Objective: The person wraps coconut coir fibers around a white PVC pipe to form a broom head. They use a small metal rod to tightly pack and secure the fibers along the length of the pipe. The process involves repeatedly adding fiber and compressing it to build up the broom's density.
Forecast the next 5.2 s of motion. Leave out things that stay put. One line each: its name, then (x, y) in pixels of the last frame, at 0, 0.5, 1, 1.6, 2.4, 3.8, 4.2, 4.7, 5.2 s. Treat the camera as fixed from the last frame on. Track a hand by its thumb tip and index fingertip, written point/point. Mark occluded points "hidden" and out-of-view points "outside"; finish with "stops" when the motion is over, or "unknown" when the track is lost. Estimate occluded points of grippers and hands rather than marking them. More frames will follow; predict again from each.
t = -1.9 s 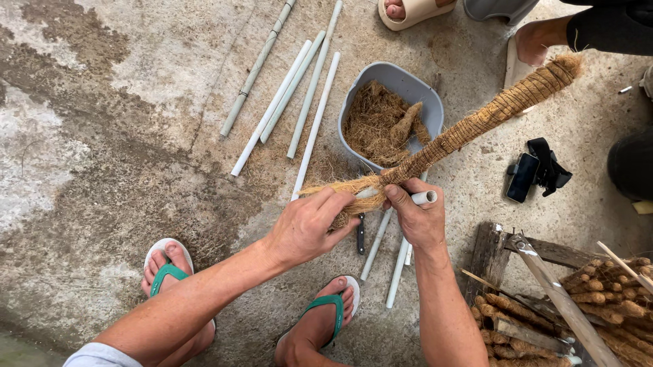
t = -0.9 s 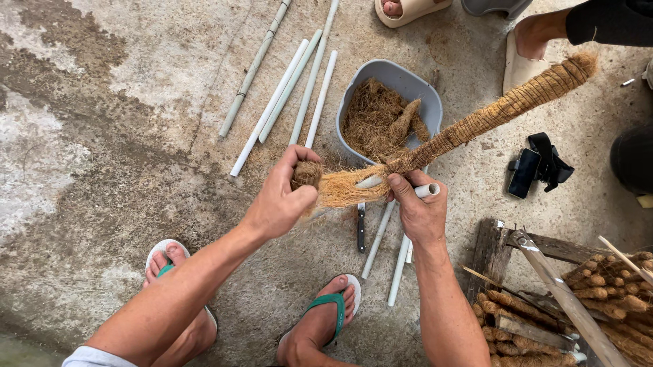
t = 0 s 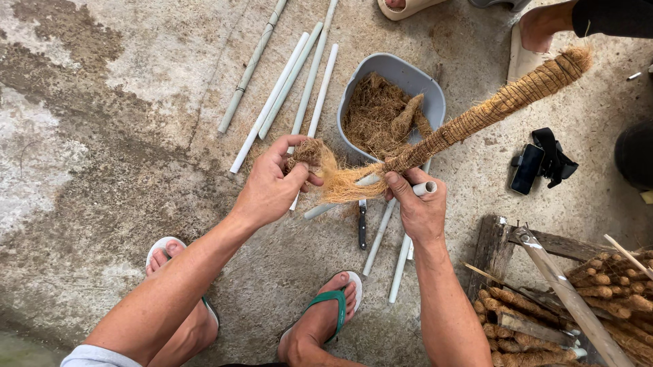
coir-wrapped PVC pole: (464, 125) (464, 127) (463, 126) (462, 128) (451, 126) (461, 122) (458, 120) (450, 124) (447, 124)
short white tube: (424, 188) (427, 190) (426, 189) (427, 189) (413, 191) (418, 193) (417, 192) (414, 192) (412, 194)
tuft of coconut coir fiber: (310, 156) (328, 143) (323, 151) (317, 169) (319, 152) (350, 213) (344, 207) (308, 162) (337, 188)
left hand: (304, 164)/(310, 140) (303, 159)/(319, 149) (309, 168)/(308, 131) (303, 173)/(304, 170) (308, 165)/(307, 155) (333, 231)/(339, 221) (330, 221)/(332, 209) (307, 176)/(304, 179) (334, 205)/(347, 191)
right hand: (390, 176)/(386, 172) (393, 178)/(389, 177) (393, 179)/(389, 180) (392, 178)/(389, 179) (379, 180)/(377, 179) (383, 182)/(382, 183) (382, 181)/(384, 190) (379, 182)/(378, 183) (376, 183)/(374, 182)

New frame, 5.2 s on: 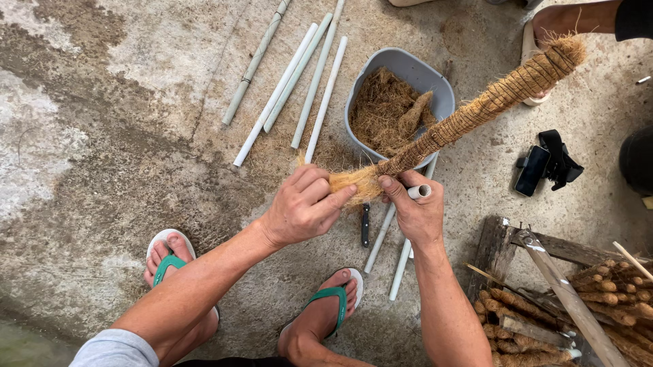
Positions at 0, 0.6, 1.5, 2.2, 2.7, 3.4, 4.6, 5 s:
coir-wrapped PVC pole: (459, 121) (451, 121) (441, 123) (438, 124) (427, 124) (416, 121) (424, 109) (423, 104)
short white tube: (419, 192) (416, 191) (406, 193) (402, 197) (397, 198) stops
left hand: (340, 201)/(354, 188) (320, 182)/(335, 178) (342, 199)/(355, 173) (340, 197)/(343, 165) (342, 198)/(338, 157) (352, 208)/(358, 170) (341, 194)/(362, 170) (338, 193)/(344, 182)
right hand: (383, 180)/(381, 178) (379, 181)/(378, 183) (370, 183)/(371, 188) (366, 185)/(366, 190) (361, 186)/(367, 200) (361, 188)/(357, 180) (364, 191)/(365, 164) (356, 198)/(364, 161)

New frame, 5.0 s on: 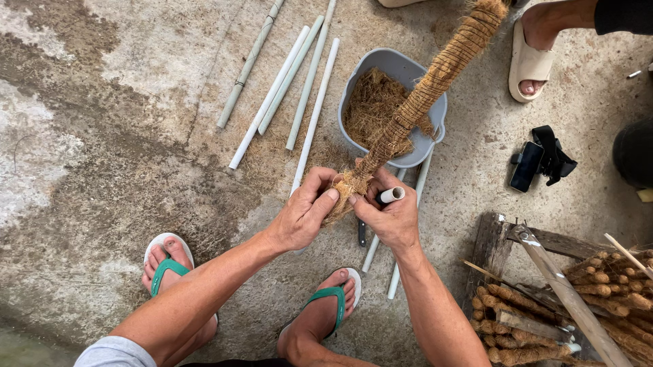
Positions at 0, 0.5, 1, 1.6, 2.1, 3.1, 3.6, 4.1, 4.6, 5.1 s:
coir-wrapped PVC pole: (416, 104) (417, 108) (407, 109) (400, 109) (425, 114) (430, 114) (437, 120) (437, 117) (433, 115) (424, 112)
tuft of coconut coir fiber: (344, 190) (346, 190) (348, 185) (349, 185) (352, 183) (353, 184) (353, 184) (348, 195) (357, 186) (352, 190)
left hand: (334, 194)/(339, 183) (347, 204)/(347, 176) (338, 196)/(336, 178) (341, 194)/(338, 188) (348, 206)/(344, 190) (349, 206)/(343, 200) (352, 208)/(341, 201) (346, 190)/(349, 177) (346, 195)/(348, 174) (348, 196)/(358, 175)
right hand: (351, 198)/(359, 161) (354, 194)/(365, 161) (346, 198)/(356, 169) (345, 200)/(355, 171) (357, 195)/(367, 166) (360, 199)/(370, 164) (360, 191)/(372, 168) (359, 195)/(364, 172) (356, 194)/(360, 170) (352, 196)/(356, 168)

